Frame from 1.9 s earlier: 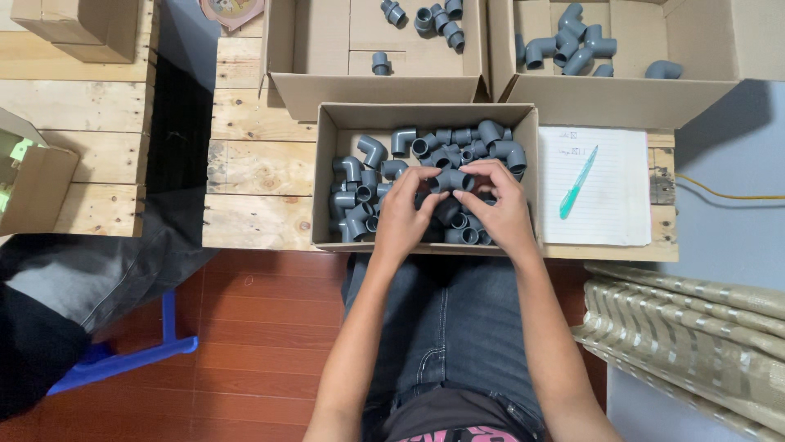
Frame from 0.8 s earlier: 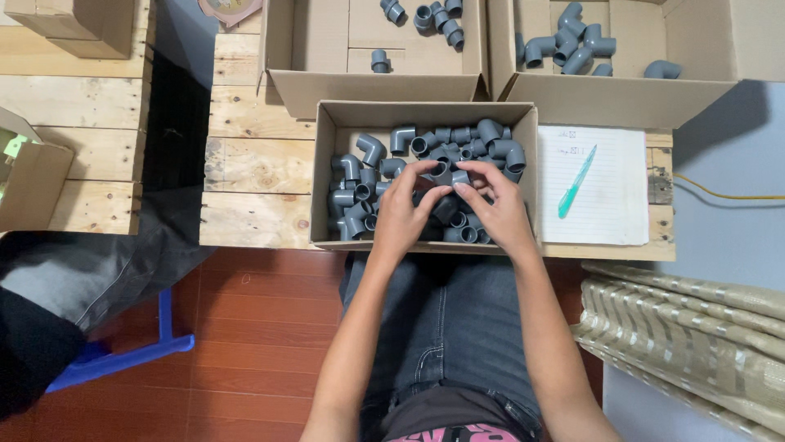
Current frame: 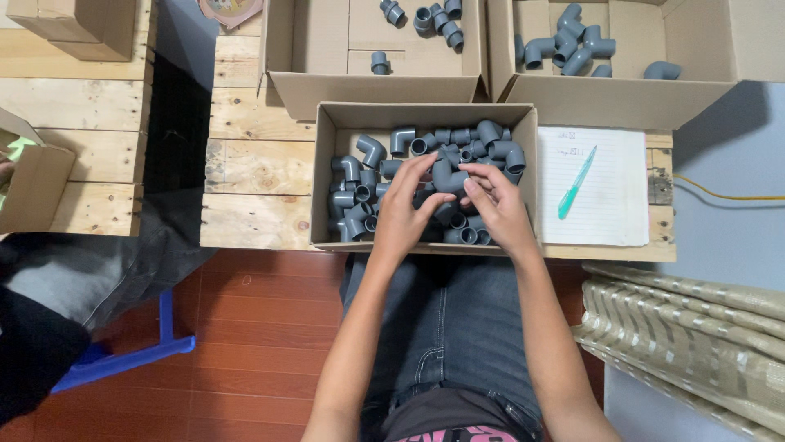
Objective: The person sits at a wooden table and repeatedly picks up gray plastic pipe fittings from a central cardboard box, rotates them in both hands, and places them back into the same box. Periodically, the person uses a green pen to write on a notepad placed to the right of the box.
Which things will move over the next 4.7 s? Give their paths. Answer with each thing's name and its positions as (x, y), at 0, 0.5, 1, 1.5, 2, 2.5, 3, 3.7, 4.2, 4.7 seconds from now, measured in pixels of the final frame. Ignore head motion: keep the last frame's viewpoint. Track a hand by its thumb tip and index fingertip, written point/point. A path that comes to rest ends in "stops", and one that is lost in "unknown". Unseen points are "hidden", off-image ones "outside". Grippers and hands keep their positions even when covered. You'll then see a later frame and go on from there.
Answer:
gray plastic elbow fitting: (448, 179) (448, 180) (449, 181) (452, 184) (451, 184) (457, 183) (461, 190) (459, 189) (455, 184) (451, 185)
left hand: (453, 194)/(437, 153) (457, 197)/(437, 153) (457, 198)/(439, 158) (459, 203)/(442, 163) (456, 204)/(441, 163) (454, 199)/(445, 164) (460, 203)/(453, 178) (458, 202)/(457, 176) (448, 196)/(448, 170) (441, 196)/(446, 170)
right hand: (468, 183)/(461, 165) (472, 180)/(463, 170) (472, 179)/(463, 171) (466, 186)/(465, 174) (465, 190)/(465, 174) (482, 172)/(464, 170) (482, 171)/(461, 177) (483, 171)/(466, 167) (476, 187)/(470, 165) (462, 196)/(462, 168)

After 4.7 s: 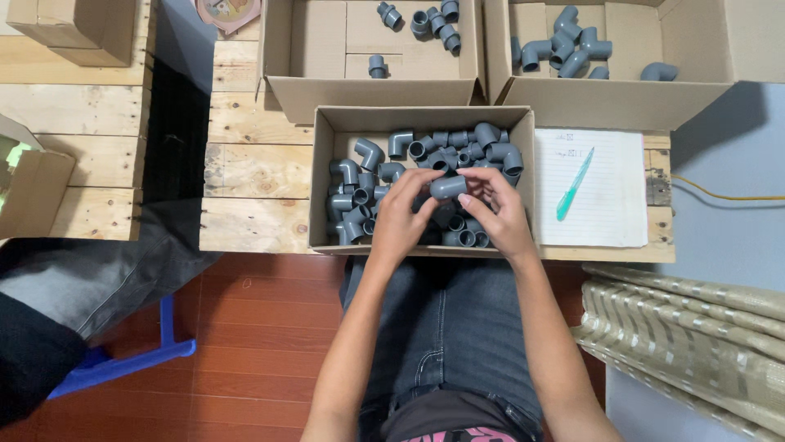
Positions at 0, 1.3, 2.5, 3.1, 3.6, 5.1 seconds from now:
left hand: (439, 198)/(444, 171) (459, 210)/(448, 167) (457, 206)/(450, 171) (459, 210)/(459, 184) (461, 213)/(458, 182) (448, 194)/(446, 169)
right hand: (460, 197)/(460, 170) (482, 175)/(472, 179) (479, 174)/(465, 183) (476, 177)/(460, 176) (475, 187)/(464, 172) (461, 192)/(463, 185)

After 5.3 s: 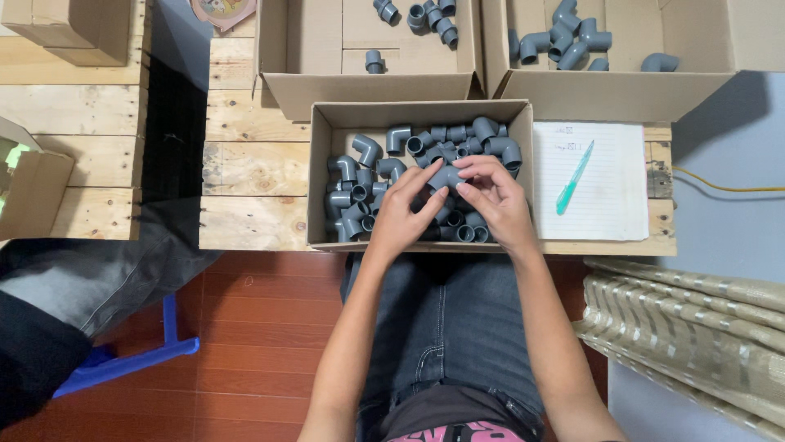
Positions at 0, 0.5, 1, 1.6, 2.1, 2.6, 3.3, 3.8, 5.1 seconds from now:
gray plastic elbow fitting: (446, 178) (451, 176) (450, 187) (446, 196) (447, 183) (564, 75) (599, 38) stops
green pen: (575, 178) (575, 178) (575, 178) (575, 178) (575, 178) (575, 178) (585, 188) (644, 145) (586, 167)
left hand: (443, 191)/(441, 162) (445, 194)/(443, 158) (440, 198)/(446, 172) (439, 203)/(439, 182) (449, 196)/(448, 167) (454, 195)/(450, 172) (488, 218)/(497, 204) (550, 267)/(566, 243) (528, 279)/(552, 259)
right hand: (459, 185)/(459, 175) (456, 193)/(461, 162) (449, 200)/(456, 172) (447, 209)/(444, 187) (448, 192)/(455, 166) (587, 76)/(588, 79) (586, 163)/(592, 146) (613, 130)/(609, 137) (599, 152)/(590, 144)

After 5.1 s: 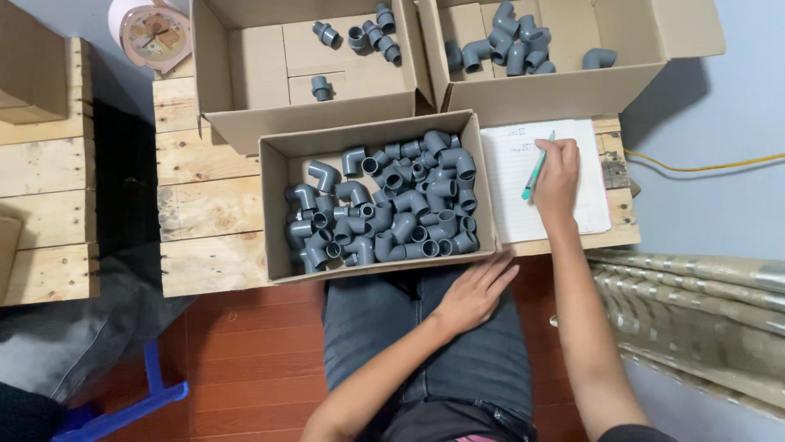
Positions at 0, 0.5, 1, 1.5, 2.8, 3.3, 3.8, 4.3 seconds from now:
gray plastic elbow fitting: hidden hidden (391, 181) (370, 191) (380, 213) (382, 215) (383, 213) (387, 220)
green pen: (538, 167) (522, 171) stops
left hand: (497, 286)/(516, 263) (415, 277)/(420, 258) (352, 194)/(350, 169) (369, 205)/(358, 175) (380, 225)/(371, 201) (377, 224)/(378, 201) (377, 223)/(374, 198) (382, 231)/(385, 210)
right hand: (549, 151)/(539, 144) (521, 160)/(514, 142) (399, 184)/(392, 171) (387, 197)/(378, 178) (394, 222)/(391, 196) (392, 221)/(390, 194) (393, 218)/(391, 195) (390, 226)/(386, 197)

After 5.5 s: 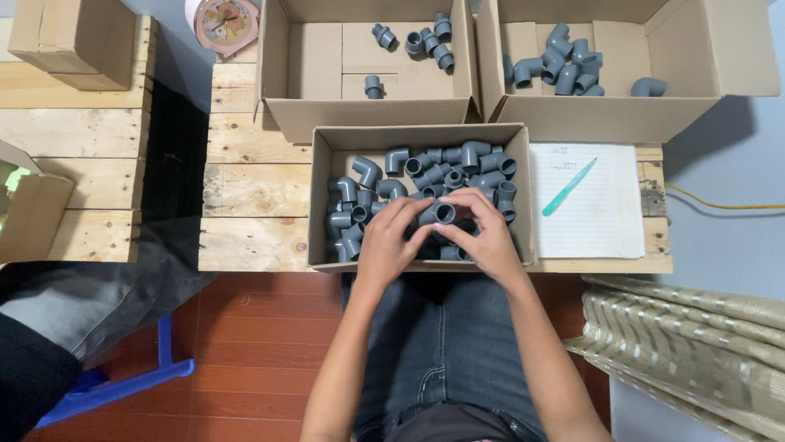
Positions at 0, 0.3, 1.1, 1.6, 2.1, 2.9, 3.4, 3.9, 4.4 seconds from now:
right hand: (436, 227)/(440, 200) (436, 228)/(440, 204) (438, 225)/(440, 198) (437, 225)/(443, 202) (436, 230)/(437, 207) (440, 218)/(447, 193) (443, 218)/(448, 196) (445, 215)/(448, 193) (451, 209)/(447, 199)

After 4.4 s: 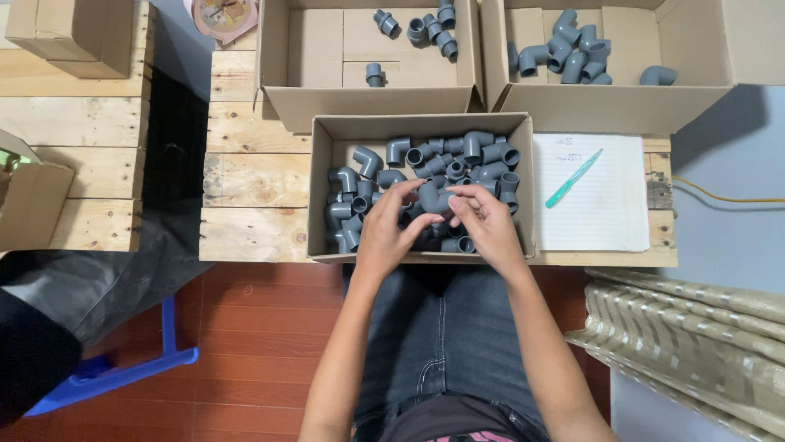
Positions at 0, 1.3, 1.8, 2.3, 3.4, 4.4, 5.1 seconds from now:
left hand: (440, 217)/(422, 183) (440, 222)/(426, 180) (441, 221)/(428, 180) (439, 221)/(428, 178) (441, 221)/(433, 198) (440, 218)/(433, 194) (434, 215)/(429, 192)

